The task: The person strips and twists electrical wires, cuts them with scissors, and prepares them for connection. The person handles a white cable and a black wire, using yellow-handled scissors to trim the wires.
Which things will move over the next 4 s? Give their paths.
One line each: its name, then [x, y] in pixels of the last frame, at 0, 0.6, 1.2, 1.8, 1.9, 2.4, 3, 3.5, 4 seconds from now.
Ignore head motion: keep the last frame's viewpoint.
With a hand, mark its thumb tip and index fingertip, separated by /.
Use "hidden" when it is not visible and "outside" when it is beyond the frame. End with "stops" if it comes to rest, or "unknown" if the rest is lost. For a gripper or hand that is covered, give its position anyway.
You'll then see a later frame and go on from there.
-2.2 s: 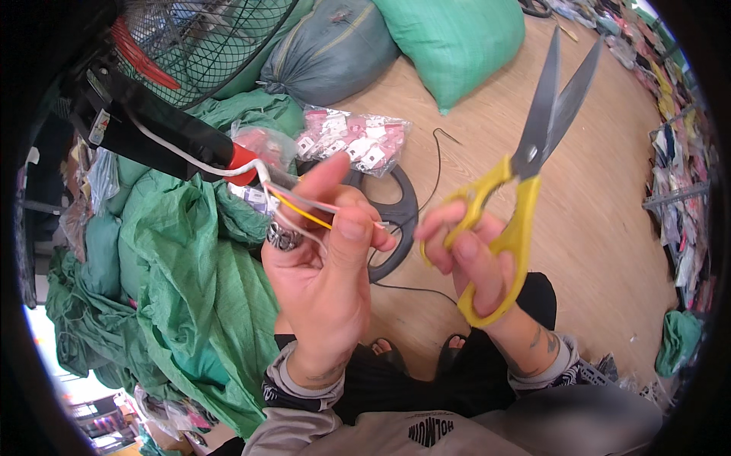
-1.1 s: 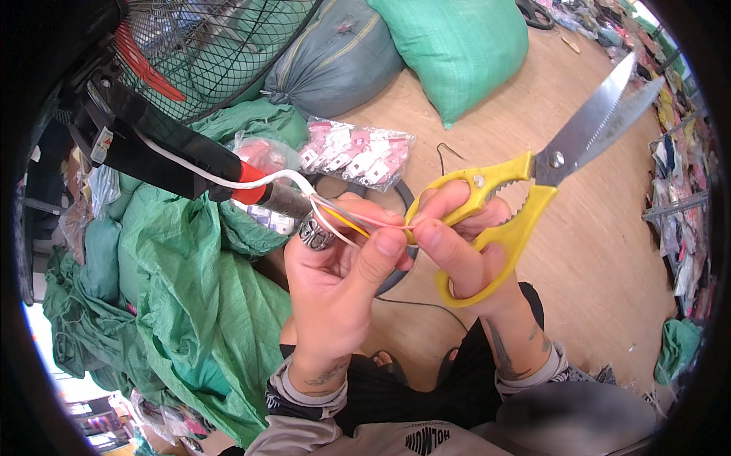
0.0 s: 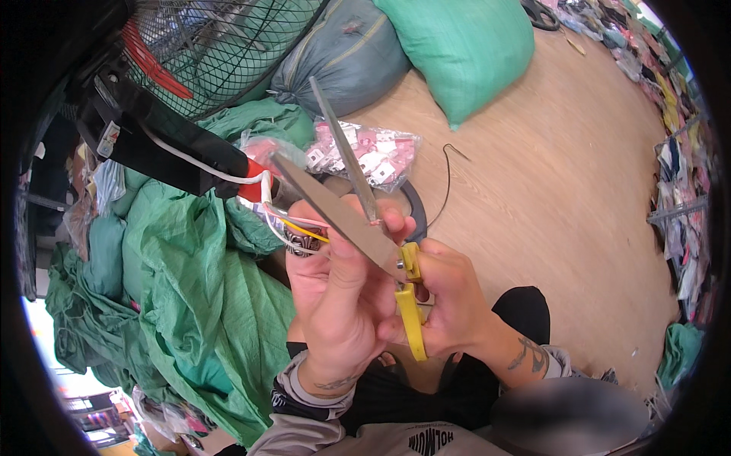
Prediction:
yellow-handled scissors: [400, 260] [406, 266] [408, 265] [443, 234] [441, 208] [422, 264] [410, 273] [393, 288] [393, 288]
white cable with colored inner wires: [249, 180] [252, 184] [258, 184] [245, 188] [241, 189] [213, 229] [236, 223] [241, 217] [231, 239]
left hand: [336, 240]/[340, 220] [348, 236]/[352, 212] [350, 240]/[363, 218] [336, 235]/[348, 210] [320, 239]/[337, 215] [272, 272]/[298, 242] [322, 323]/[345, 325] [277, 320]/[284, 309] [275, 317]/[249, 291]
right hand: [370, 341]/[395, 280] [382, 349]/[429, 308] [386, 346]/[435, 306] [391, 296]/[420, 295] [408, 248]/[427, 264] [423, 283]/[436, 280] [338, 290]/[276, 284] [322, 305]/[306, 288] [317, 294]/[300, 283]

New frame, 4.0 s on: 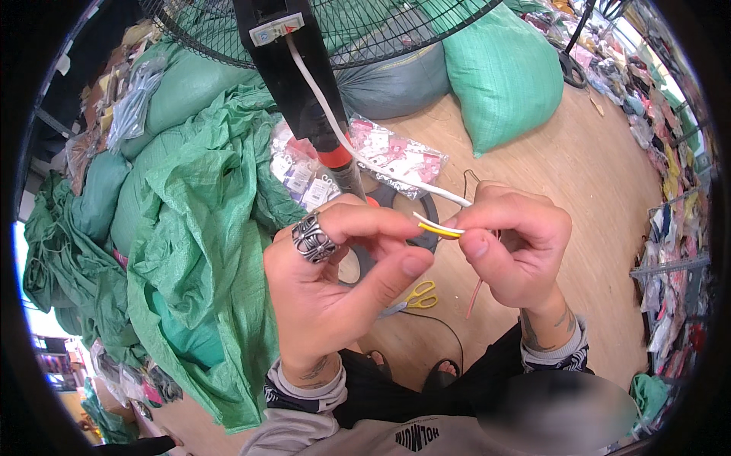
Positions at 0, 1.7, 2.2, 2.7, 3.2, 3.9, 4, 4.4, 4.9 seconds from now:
white cable with colored inner wires: [391, 176] [315, 161] [371, 188] [387, 215] [372, 204] [359, 194] [359, 198] [371, 142] [363, 130]
left hand: [420, 253]/[407, 223] [394, 218]/[377, 198] [462, 401]/[466, 392] [489, 420]/[486, 420] [546, 312]/[501, 361] [507, 282]/[476, 321] [510, 302]/[483, 330] [427, 210]/[418, 152] [413, 191]/[412, 168]
right hand: [456, 238]/[450, 224] [410, 223]/[413, 213] [541, 396]/[522, 394] [553, 442]/[519, 434] [549, 397]/[524, 383] [503, 352]/[509, 349] [514, 359]/[515, 348] [456, 202]/[468, 191] [429, 194]/[439, 177]

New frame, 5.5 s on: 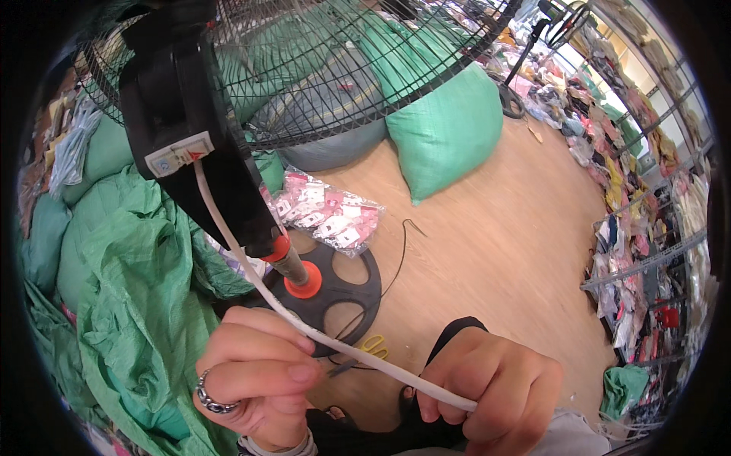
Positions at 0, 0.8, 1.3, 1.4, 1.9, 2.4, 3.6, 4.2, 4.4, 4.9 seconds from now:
white cable with colored inner wires: [306, 331] [327, 348] [352, 268] [331, 263] [319, 274] [311, 272] [343, 329] [337, 323] [338, 326] [346, 266]
left hand: [307, 393]/[301, 371] [334, 409]/[330, 386] [366, 385]/[370, 384] [379, 383]/[373, 373] [399, 360]/[396, 354] [384, 340]/[388, 340] [335, 380]/[344, 372] [329, 360]/[339, 355] [327, 359]/[340, 353] [354, 374]/[356, 365]
right hand: outside outside [476, 313]/[482, 308] [441, 325]/[448, 313] [424, 359]/[428, 330] [410, 338]/[413, 315] outside outside outside [481, 307]/[474, 302]

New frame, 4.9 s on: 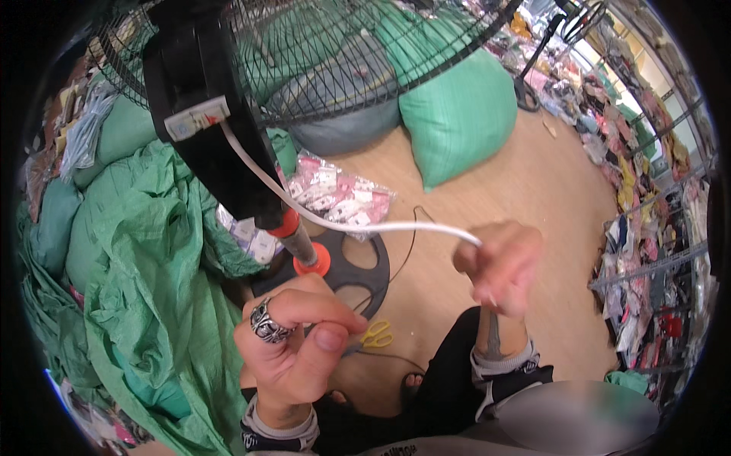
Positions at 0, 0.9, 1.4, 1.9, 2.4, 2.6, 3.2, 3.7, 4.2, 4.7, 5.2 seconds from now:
white cable with colored inner wires: [354, 228] [348, 210] [342, 225] [339, 219] [336, 214] [329, 211] [327, 202] [346, 213] [337, 210] [340, 217] [341, 210]
left hand: [353, 332]/[357, 325] [418, 348]/[422, 333] [414, 334]/[415, 317] [394, 322]/[400, 304] [394, 299]/[402, 296] [380, 279]/[386, 274] [355, 272]/[352, 274] [349, 293]/[347, 265] [343, 283]/[346, 284] [343, 304]/[343, 279] [349, 296]/[359, 288]
right hand: [489, 275]/[482, 271] [444, 278]/[444, 263] [442, 337]/[450, 311] [429, 321]/[444, 297] [429, 307]/[440, 286] [409, 276]/[417, 272] [377, 272]/[376, 255] [373, 285]/[385, 271] [376, 285]/[376, 277] [372, 303]/[384, 283] [382, 285]/[385, 279]

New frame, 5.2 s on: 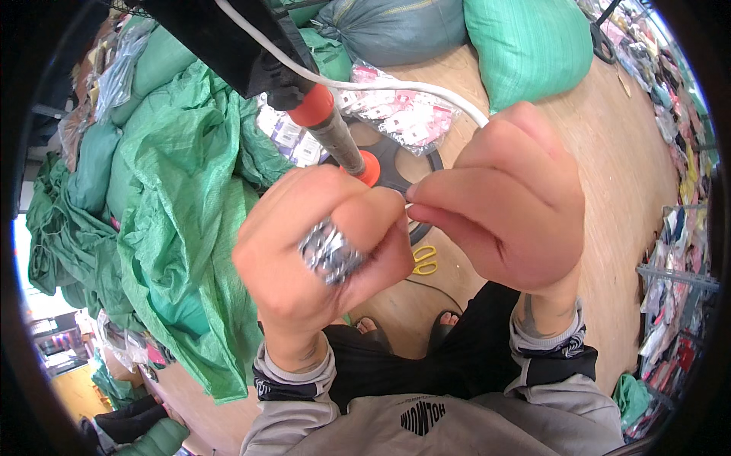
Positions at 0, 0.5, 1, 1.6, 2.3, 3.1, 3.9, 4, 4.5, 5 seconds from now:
white cable with colored inner wires: [379, 85] [391, 84] [376, 91] [395, 100] [373, 83] [330, 98] [323, 137] [325, 138] [346, 103] [336, 98]
left hand: [379, 208]/[392, 196] [346, 210]/[342, 189] [384, 215]/[372, 209] [310, 219]/[326, 233] [373, 210]/[374, 200] [428, 196]/[391, 170] [392, 223]/[368, 202] [398, 229]/[377, 206] [389, 216]/[379, 190] [376, 202]/[374, 184]
right hand: [427, 201]/[432, 188] [420, 200]/[434, 178] [412, 210]/[414, 197] [400, 250]/[403, 221] [398, 215]/[403, 193] [606, 260]/[501, 37] [449, 245]/[464, 120] [448, 246]/[470, 119] [450, 173]/[490, 103] [416, 180]/[429, 112]

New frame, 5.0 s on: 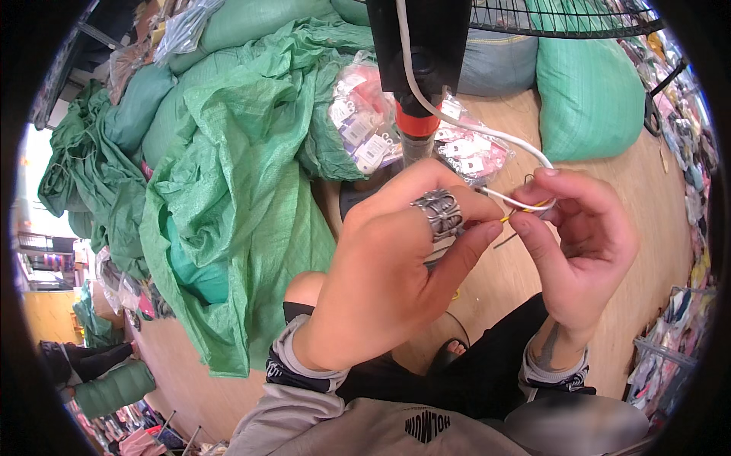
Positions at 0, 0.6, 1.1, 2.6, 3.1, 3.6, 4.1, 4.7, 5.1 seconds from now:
white cable with colored inner wires: [473, 128] [469, 129] [483, 141] [390, 149] [385, 140] [391, 141] [421, 140] [523, 209] [513, 222]
left hand: [485, 228]/[491, 213] [491, 213]/[483, 199] [521, 254]/[457, 136] [538, 277]/[469, 145] [524, 254]/[460, 142] [528, 275]/[487, 146] [540, 271]/[518, 215] [505, 345]/[513, 332] [519, 339]/[525, 319]
right hand: [516, 217]/[546, 167] [527, 220]/[560, 199] [562, 236]/[592, 204] [577, 262]/[553, 242] [568, 264]/[545, 237] [556, 283]/[551, 249] [588, 275]/[580, 251] [605, 403]/[579, 387] outside

